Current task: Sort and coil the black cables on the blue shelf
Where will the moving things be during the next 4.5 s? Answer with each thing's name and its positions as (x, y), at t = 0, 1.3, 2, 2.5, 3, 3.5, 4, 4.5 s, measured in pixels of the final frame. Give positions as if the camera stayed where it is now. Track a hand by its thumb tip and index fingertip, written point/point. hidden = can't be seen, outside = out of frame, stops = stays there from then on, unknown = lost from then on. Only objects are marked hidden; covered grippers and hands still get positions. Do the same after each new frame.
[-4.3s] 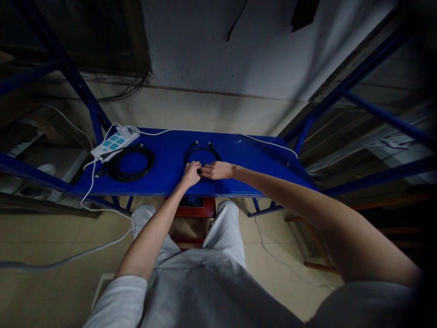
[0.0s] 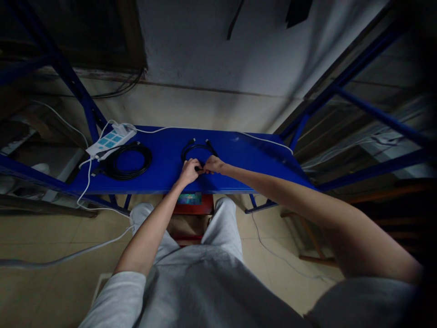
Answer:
short coiled black cable: (199, 159) (199, 158) (202, 158) (201, 160) (160, 142) (132, 158) stops
left hand: (204, 170)/(202, 171) (202, 170)/(202, 170) (205, 173)/(206, 167) (200, 173)/(197, 172) (169, 159)/(162, 164) (139, 175)/(139, 171) (134, 167)/(131, 149) (188, 152)/(186, 140)
right hand: (206, 169)/(206, 172) (206, 169)/(202, 171) (238, 159)/(235, 156) (236, 160)/(234, 158) (236, 160)/(234, 158) (236, 159)/(234, 158) (235, 157)/(235, 151) (233, 156)/(234, 149)

